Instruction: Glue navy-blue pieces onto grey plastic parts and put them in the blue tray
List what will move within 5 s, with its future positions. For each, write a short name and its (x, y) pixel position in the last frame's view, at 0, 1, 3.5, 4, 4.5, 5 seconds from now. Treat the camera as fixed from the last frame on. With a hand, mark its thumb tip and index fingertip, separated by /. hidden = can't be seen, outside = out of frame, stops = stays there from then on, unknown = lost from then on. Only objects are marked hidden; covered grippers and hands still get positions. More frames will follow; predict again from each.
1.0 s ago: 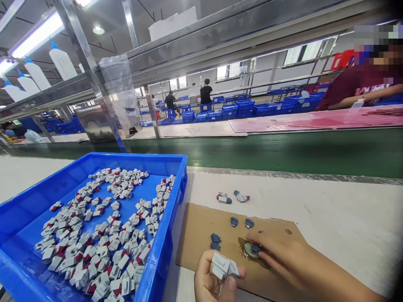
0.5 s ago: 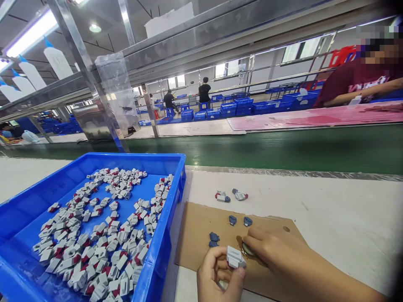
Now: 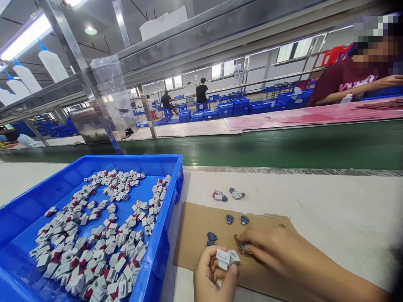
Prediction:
grey plastic part with red tip: (227, 258) (228, 260) (267, 291) outside outside outside
navy-blue plastic piece: hidden (239, 252) (265, 274) (291, 297) (293, 301) (289, 300)
left hand: (235, 259)/(227, 253) (238, 264)/(230, 260) (241, 264)/(232, 241) (264, 301)/(280, 261) (269, 252)/(285, 242) (265, 265)/(272, 235)

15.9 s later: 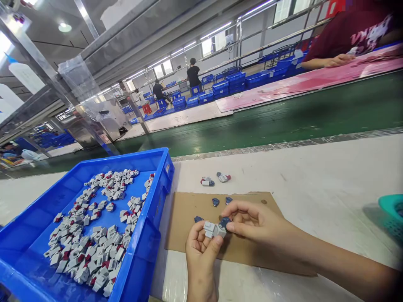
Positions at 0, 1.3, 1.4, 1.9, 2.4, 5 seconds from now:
grey plastic part with red tip: (214, 230) (216, 236) (216, 237) (232, 254) (249, 263) hidden
navy-blue plastic piece: (225, 221) (221, 228) (221, 229) (238, 245) (252, 248) hidden
left hand: (221, 233)/(208, 222) (223, 240)/(216, 235) (223, 240)/(216, 236) (237, 255)/(237, 240) (218, 276)/(211, 223) (99, 240)/(99, 219)
right hand: (224, 223)/(223, 219) (226, 245)/(213, 221) (227, 244)/(214, 223) (227, 281)/(215, 223) (252, 291)/(240, 247) unknown

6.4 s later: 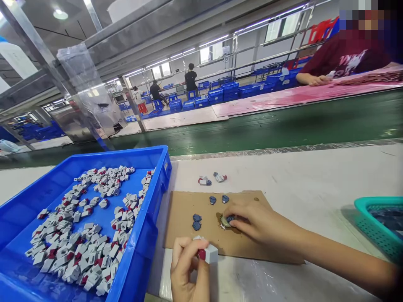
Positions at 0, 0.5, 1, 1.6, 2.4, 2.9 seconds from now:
grey plastic part with red tip: (207, 252) (198, 250) (206, 226) (213, 238) (221, 245) (216, 241)
navy-blue plastic piece: (230, 219) (228, 217) (223, 220) (226, 224) (231, 237) (219, 230)
left hand: (211, 252)/(207, 243) (189, 256)/(194, 247) (208, 229)/(193, 216) (223, 238)/(210, 232) (232, 244)/(219, 239) (220, 243)/(217, 235)
right hand: (233, 218)/(226, 222) (230, 217)/(228, 224) (226, 219)/(227, 222) (225, 224)/(227, 221) (233, 238)/(234, 242) (227, 256)/(212, 221)

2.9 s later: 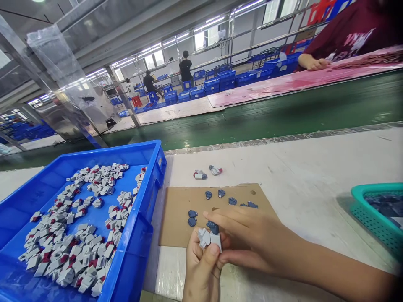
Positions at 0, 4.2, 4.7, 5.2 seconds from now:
grey plastic part with red tip: hidden hidden (198, 230) (191, 226)
navy-blue plastic piece: hidden hidden (246, 222) (222, 214)

